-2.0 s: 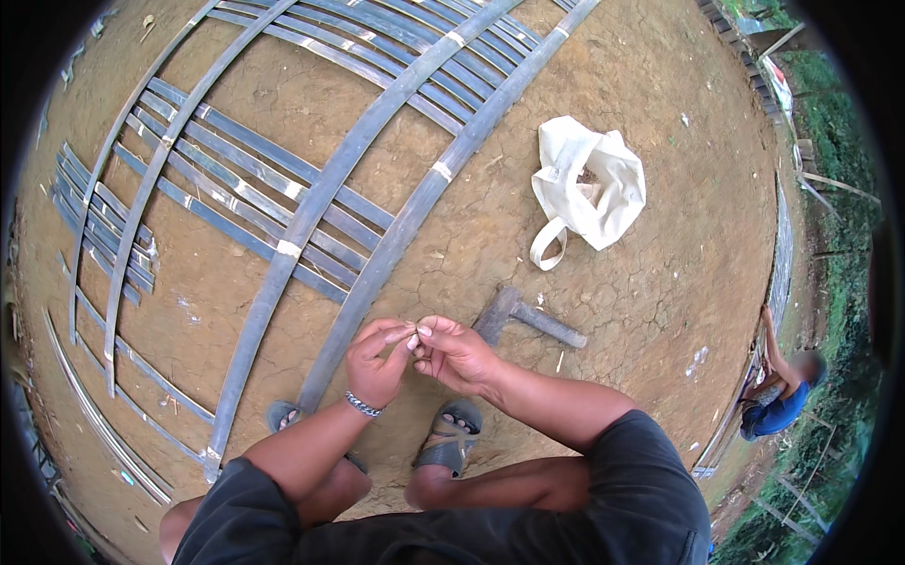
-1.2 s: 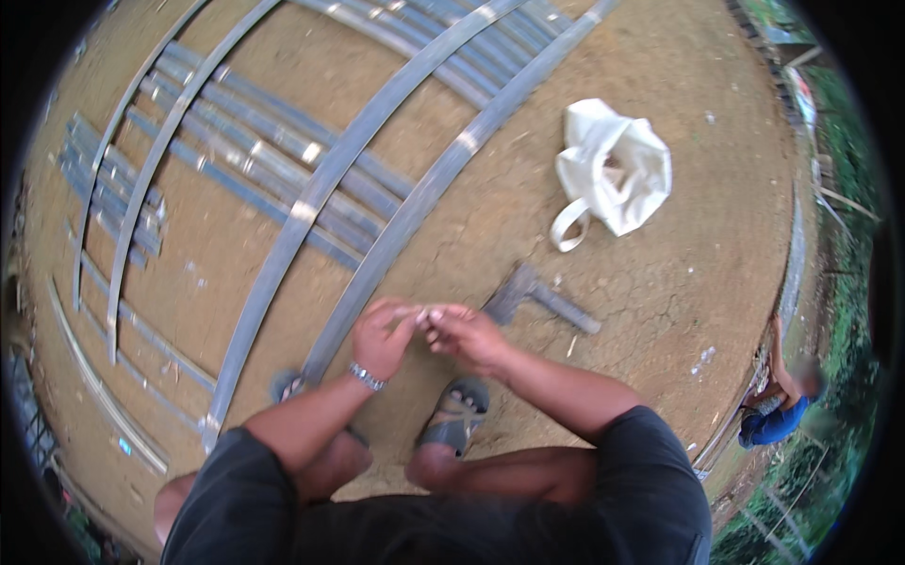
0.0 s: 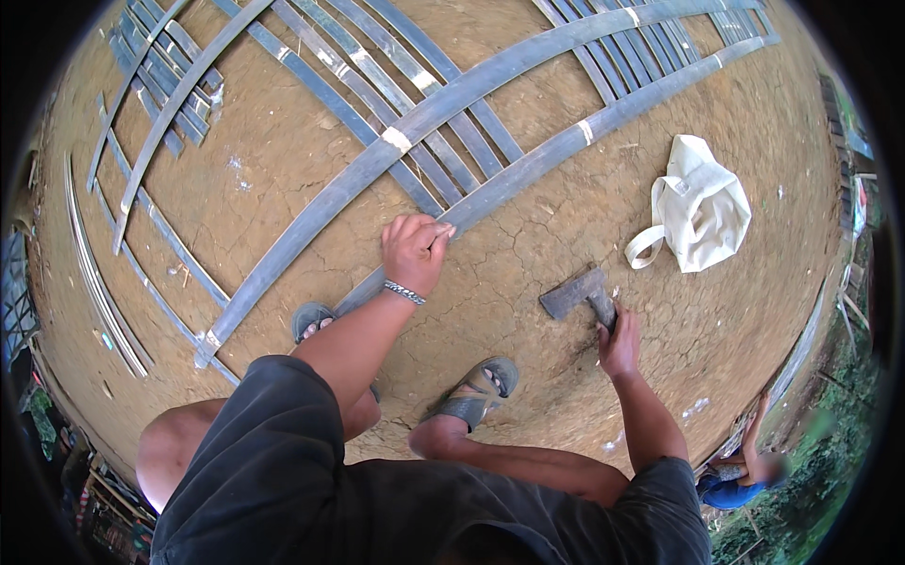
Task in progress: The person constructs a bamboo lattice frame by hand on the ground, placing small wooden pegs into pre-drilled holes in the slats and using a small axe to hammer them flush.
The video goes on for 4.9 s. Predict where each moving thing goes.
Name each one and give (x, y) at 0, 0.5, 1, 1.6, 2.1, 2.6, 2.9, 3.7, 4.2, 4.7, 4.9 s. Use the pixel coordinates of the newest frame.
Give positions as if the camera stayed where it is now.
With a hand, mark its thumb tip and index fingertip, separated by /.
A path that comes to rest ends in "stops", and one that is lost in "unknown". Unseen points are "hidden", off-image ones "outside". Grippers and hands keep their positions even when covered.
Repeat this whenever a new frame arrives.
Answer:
small axe: (597, 298) (542, 299) (493, 273) (519, 282) (496, 272) (482, 264) (481, 261) (642, 247) stops
left hand: (447, 234)/(446, 232) (449, 233)/(447, 230) (449, 234)/(447, 232) (419, 239)/(423, 218) (424, 240)/(425, 210) (423, 239)/(424, 208) (420, 239)/(422, 209) (252, 86)/(241, 84) (219, 73)/(201, 79) (258, 94)/(240, 100) (255, 79)/(231, 92)
right hand: (600, 326)/(615, 303) (525, 332)/(536, 298) (498, 305)/(504, 264) (505, 307)/(510, 264) (498, 298)/(496, 260) (497, 301)/(498, 261) (502, 292)/(501, 255) (633, 281)/(654, 259) stops

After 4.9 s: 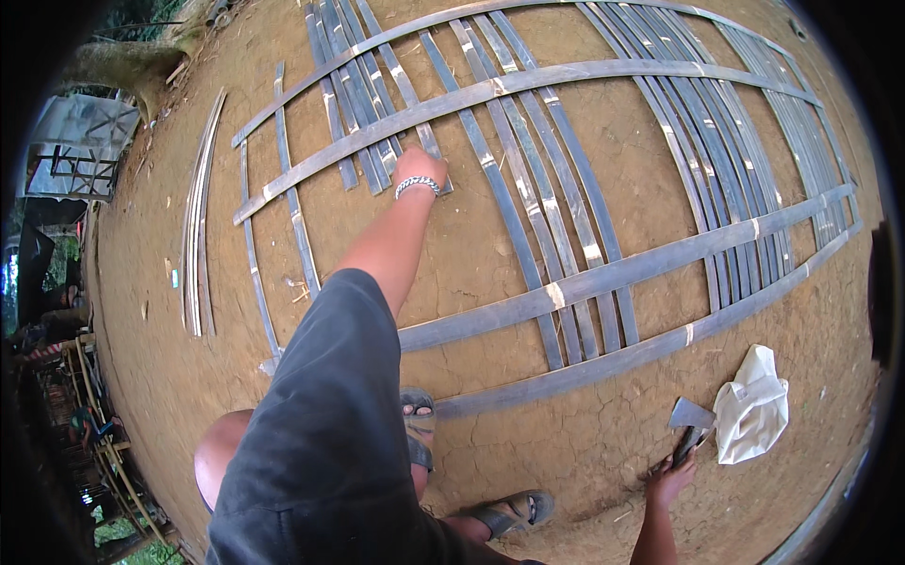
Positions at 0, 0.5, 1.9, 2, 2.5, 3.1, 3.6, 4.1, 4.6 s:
narrow bamboo slat: (397, 73) (393, 66) (387, 60) (383, 61) (435, 132) (441, 143) (476, 198) (482, 216) (487, 224)
left hand: (447, 162)/(419, 159) (443, 172)/(425, 164) (433, 153)/(413, 146) (431, 159)/(413, 154) (471, 197)/(445, 184) (474, 225)/(451, 213) (493, 244)/(462, 227) (496, 258)/(471, 249) (508, 264)/(475, 248)

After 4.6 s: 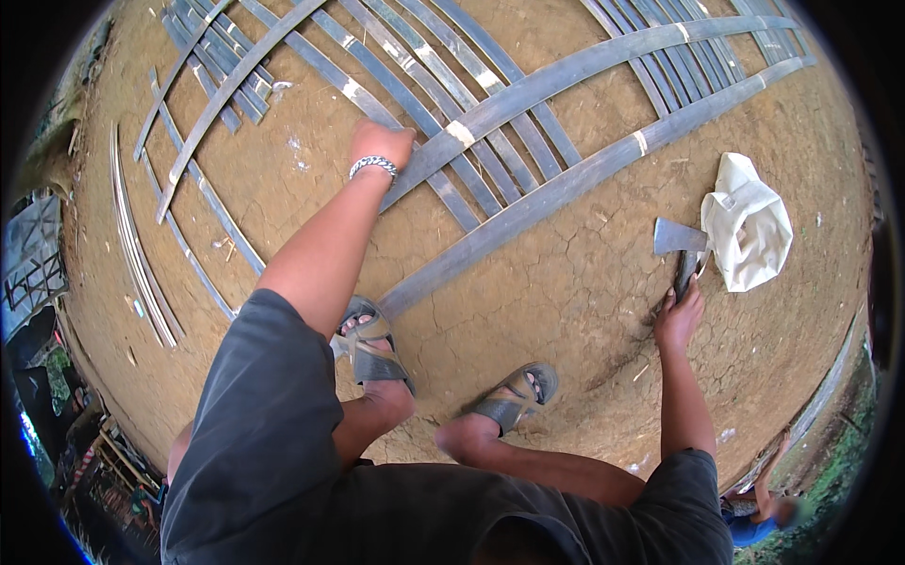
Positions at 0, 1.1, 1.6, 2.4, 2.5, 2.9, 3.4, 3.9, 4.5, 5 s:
left hand: (410, 131)/(373, 131) (410, 127)/(385, 141) (412, 132)/(380, 137) (412, 133)/(382, 137) (413, 134)/(382, 138) (414, 134)/(384, 139) (413, 136)/(384, 145) (415, 167)/(391, 149) (413, 275)/(413, 260) (427, 270)/(422, 261)
right hand: (673, 291)/(695, 275) (673, 291)/(695, 275) (673, 291)/(695, 275) (673, 292)/(695, 275) (673, 292)/(695, 275) (673, 293)/(696, 276) (670, 295)/(694, 277) (717, 288)/(727, 273) (720, 208)/(716, 196) (703, 204)/(704, 200)

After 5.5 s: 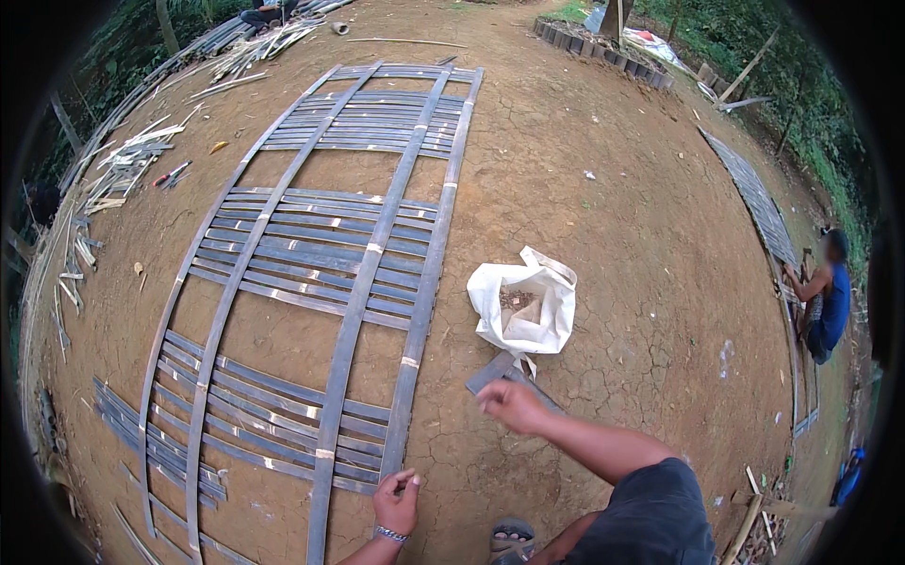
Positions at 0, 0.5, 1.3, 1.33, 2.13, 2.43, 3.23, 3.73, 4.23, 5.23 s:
small axe: (506, 371) (506, 371) (506, 371) (506, 371) (487, 400) (460, 442) (417, 495) (417, 492) (447, 509) (438, 469)
small thin peg: (481, 403) (442, 493) (392, 495) (391, 495) (393, 491) (393, 491) (390, 491) hidden hidden hidden
left hand: (414, 480)/(408, 471) (438, 496)/(441, 495) (392, 495)/(389, 494) (392, 495)/(389, 494) (392, 495)/(389, 494) (392, 494)/(390, 493) (392, 494)/(389, 492) (384, 501)/(378, 490) (381, 506)/(368, 487) (393, 501)/(378, 488)
right hand: (480, 405)/(478, 400) (443, 495)/(442, 481) (540, 430)/(541, 409) (544, 426)/(545, 404) (517, 438)/(522, 434) (507, 484)/(496, 472) (464, 503)/(436, 482) (460, 500)/(427, 482) (468, 502)/(432, 491) (463, 496)/(442, 472)

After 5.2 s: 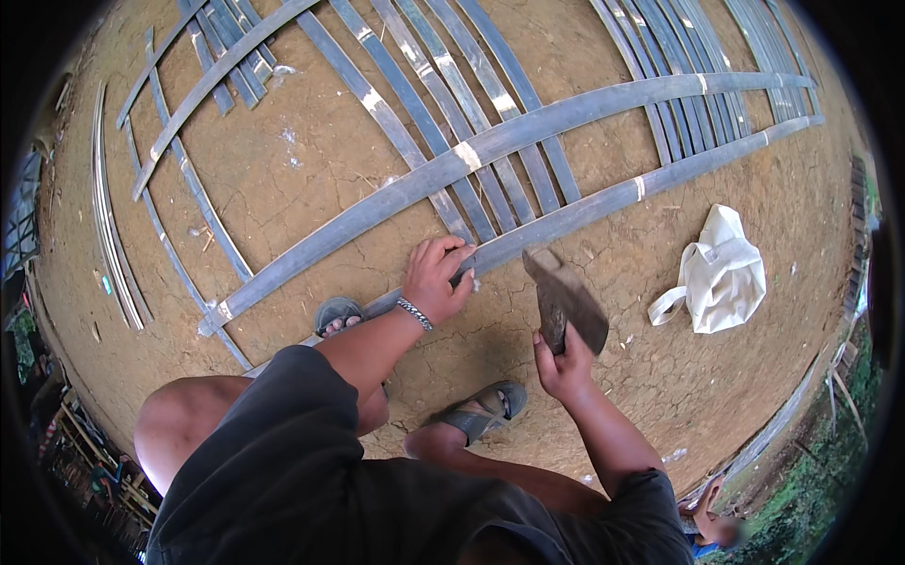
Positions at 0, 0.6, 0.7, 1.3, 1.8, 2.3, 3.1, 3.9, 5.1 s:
small axe: (560, 308) (584, 261) (579, 242) (563, 209) (550, 222) (529, 223) (531, 223) (548, 235) (512, 227)
left hand: (463, 274)/(468, 248) (466, 287)/(457, 230) (467, 284)/(454, 225) (441, 266)/(449, 225) (441, 267)/(452, 224) unknown
right hand: (534, 345)/(551, 308) (585, 315)/(602, 274) (593, 297)/(603, 263) (584, 255)/(592, 206) (572, 266)/(576, 218) (579, 243)/(547, 203) (582, 253)/(552, 205) (580, 280)/(572, 246) (549, 265)/(528, 218)

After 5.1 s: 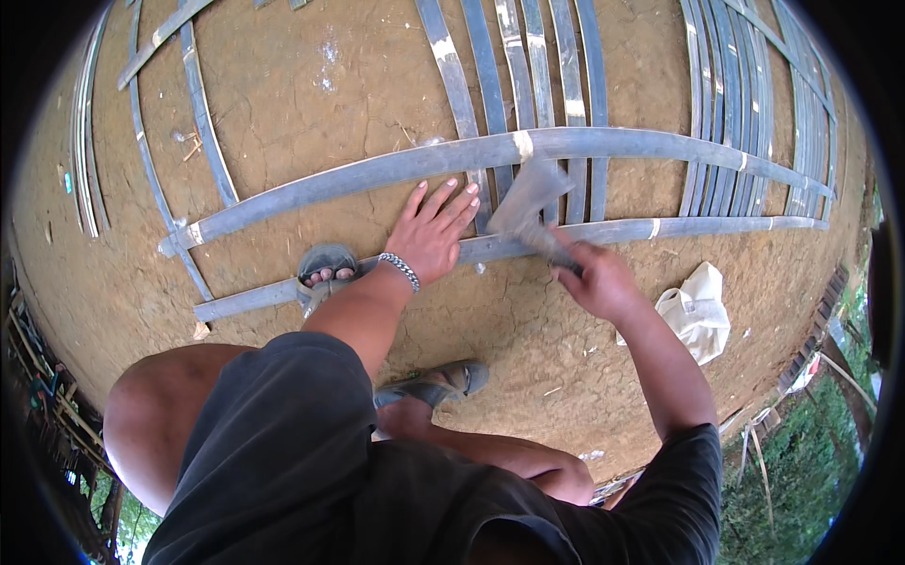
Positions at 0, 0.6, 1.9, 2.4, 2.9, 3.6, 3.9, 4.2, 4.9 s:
small axe: (532, 223) (537, 210) (545, 275) (522, 313) (541, 236) (561, 210) (571, 189) (539, 205) (571, 194)
right hand: (556, 272)/(552, 222) (562, 261)/(555, 209) (545, 304)/(553, 266) (527, 326)/(527, 293) (559, 288)/(562, 248) (589, 257)/(585, 206) (595, 242)/(591, 190) (590, 233)/(559, 192) (594, 238)/(596, 195)

